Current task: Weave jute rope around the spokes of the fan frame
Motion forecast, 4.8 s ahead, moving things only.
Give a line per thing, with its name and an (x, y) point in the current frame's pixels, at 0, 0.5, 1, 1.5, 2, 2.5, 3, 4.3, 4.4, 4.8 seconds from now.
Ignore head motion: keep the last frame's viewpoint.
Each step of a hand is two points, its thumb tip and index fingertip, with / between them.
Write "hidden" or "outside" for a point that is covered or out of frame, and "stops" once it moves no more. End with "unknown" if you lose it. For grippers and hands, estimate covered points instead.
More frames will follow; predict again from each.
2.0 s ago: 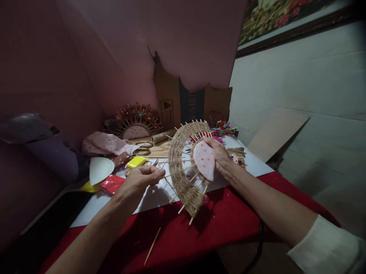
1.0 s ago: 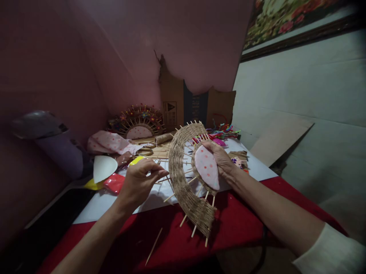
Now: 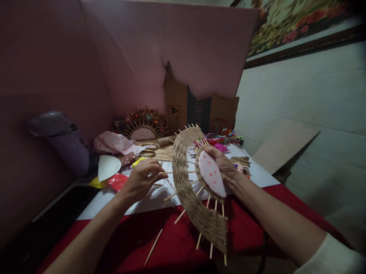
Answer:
woven fan frame with pink dotted center: (196, 181) (195, 187) (193, 191) (194, 193) (196, 193) (197, 193) (200, 192) (196, 200) stops
jute rope strand: (170, 184) (169, 183) (169, 186) (170, 188) (164, 181) (166, 177) (166, 176) (162, 170) (162, 170) (163, 175)
left hand: (169, 174)/(166, 179) (168, 169)/(161, 178) (173, 176)/(162, 179) (173, 179)/(166, 182) (164, 169)/(161, 171) (163, 172)/(164, 173) (162, 172)/(162, 175) (160, 164)/(158, 169) (161, 165)/(158, 171) (164, 171)/(164, 174)
right hand: (204, 148)/(202, 151) (201, 150)/(200, 153) (198, 154)/(199, 156) (196, 156)/(199, 158) (196, 157)/(195, 158) (198, 156)/(194, 157) (200, 155)/(195, 156) (193, 161)/(196, 163) stops

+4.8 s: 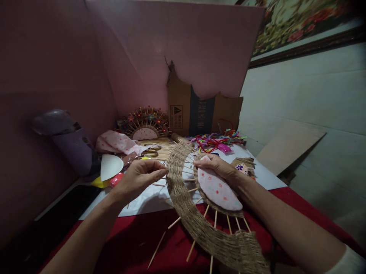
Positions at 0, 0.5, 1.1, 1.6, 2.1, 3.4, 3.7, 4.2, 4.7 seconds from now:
woven fan frame with pink dotted center: (201, 203) (202, 205) (203, 205) (202, 208) (203, 206) (204, 211) (205, 211) (205, 212) (203, 213)
jute rope strand: (167, 176) (164, 171) (164, 171) (164, 170) (165, 173) (163, 171) (163, 170) stops
left hand: (168, 171)/(167, 174) (164, 167)/(161, 169) (163, 167)/(162, 171) (163, 166)/(159, 172) (164, 171)/(164, 173) (163, 167)/(157, 167) (162, 167)/(158, 168) (165, 169)/(162, 173) (163, 165)/(157, 173)
right hand: (196, 164)/(201, 164) (196, 165)/(198, 165) (197, 166)/(197, 163) (196, 172)/(195, 168) (194, 169)/(195, 168) (197, 181)/(192, 176) (199, 181)/(190, 173) (198, 183)/(192, 176) (195, 184)/(193, 180)

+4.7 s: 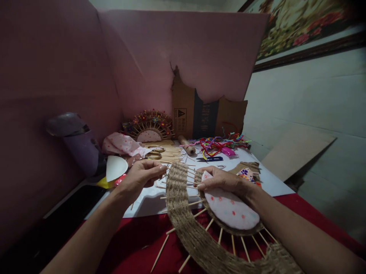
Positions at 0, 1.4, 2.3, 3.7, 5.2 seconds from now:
woven fan frame with pink dotted center: (207, 217) (204, 225) (204, 223) (201, 223) (200, 219)
left hand: (167, 167)/(161, 175) (162, 176)/(159, 171) (164, 173)/(160, 178) stops
right hand: (199, 188)/(197, 183) (201, 204)/(192, 194) (200, 204)/(192, 193) (194, 201)/(191, 193) (197, 201)/(191, 192)

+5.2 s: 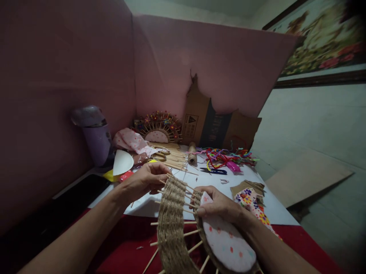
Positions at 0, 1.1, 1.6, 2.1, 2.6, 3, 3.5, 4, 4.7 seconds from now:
left hand: (169, 177)/(168, 176) (169, 172)/(170, 175) (170, 173)/(171, 176) (169, 173)/(170, 174) (170, 174)/(166, 176) (170, 173)/(167, 176) (166, 170)/(164, 175) (168, 171)/(169, 174) (170, 172)/(173, 173)
right hand: (199, 213)/(192, 202) (195, 207)/(193, 200) (196, 206)/(194, 201) (195, 206)/(192, 200) (194, 206)/(192, 202) (194, 206)/(193, 201) (194, 206)/(193, 202) (195, 203)/(193, 198) (195, 200)/(192, 196)

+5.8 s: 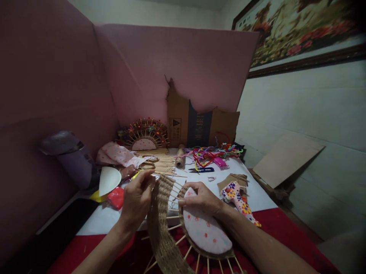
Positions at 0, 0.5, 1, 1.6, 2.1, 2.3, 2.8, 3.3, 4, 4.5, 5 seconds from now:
woven fan frame with pink dotted center: (184, 229) (183, 223) (184, 223) (183, 220) (184, 220) (184, 220) (182, 222) (176, 219) (166, 214) stops
jute rope strand: (156, 175) (159, 172) (159, 170) (158, 166) (159, 169) (159, 172) (157, 177) (157, 169) (176, 168) (177, 170) (176, 172)
left hand: (154, 180)/(156, 172) (156, 176)/(160, 176) (156, 171)/(159, 170) (156, 168)/(158, 163) (156, 171)/(158, 167) (160, 176)/(161, 172) (159, 183)/(162, 174) (156, 171)/(161, 171) (173, 171)/(174, 175) (175, 172)/(175, 177) (171, 170)/(173, 167)
right hand: (181, 202)/(179, 197) (181, 199)/(181, 194) (183, 198)/(181, 191) (183, 197)/(181, 190) (184, 199)/(182, 191) (185, 199)/(182, 191) (183, 199)/(182, 193) (178, 187)/(181, 188) (181, 171)/(180, 169) (181, 172)/(180, 170) (178, 177)/(182, 181)

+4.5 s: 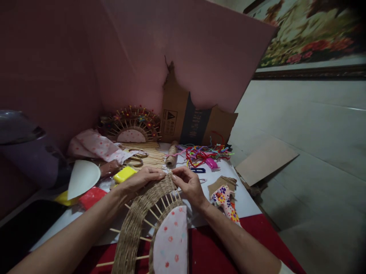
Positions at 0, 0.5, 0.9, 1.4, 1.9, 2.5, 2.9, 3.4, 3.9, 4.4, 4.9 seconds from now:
woven fan frame with pink dotted center: (153, 228) (154, 226) (151, 230) (151, 233) (153, 231) (155, 234) (155, 234) (158, 235) (159, 229) (160, 226) (160, 226)
jute rope strand: (169, 174) (167, 175) (166, 175) (166, 176) (164, 173) (165, 173) (166, 174) (166, 173) (160, 168) (152, 170) (154, 171)
left hand: (166, 175)/(166, 180) (162, 173)/(164, 168) (164, 168)/(162, 170) (165, 170)/(162, 172) (162, 164)/(160, 173) (165, 168)/(159, 175) (165, 169)/(158, 176) (168, 170)/(163, 177) (162, 165)/(158, 172) (153, 167)/(154, 174) (154, 171)/(154, 173)
right hand: (173, 176)/(172, 173) (169, 181)/(173, 186) (167, 181)/(170, 186) (167, 181)/(170, 186) (168, 180)/(170, 185) (165, 178)/(169, 187) (165, 181)/(169, 189) (166, 175)/(170, 180) (165, 190)/(165, 199) (167, 189)/(172, 198) (167, 189)/(173, 197)

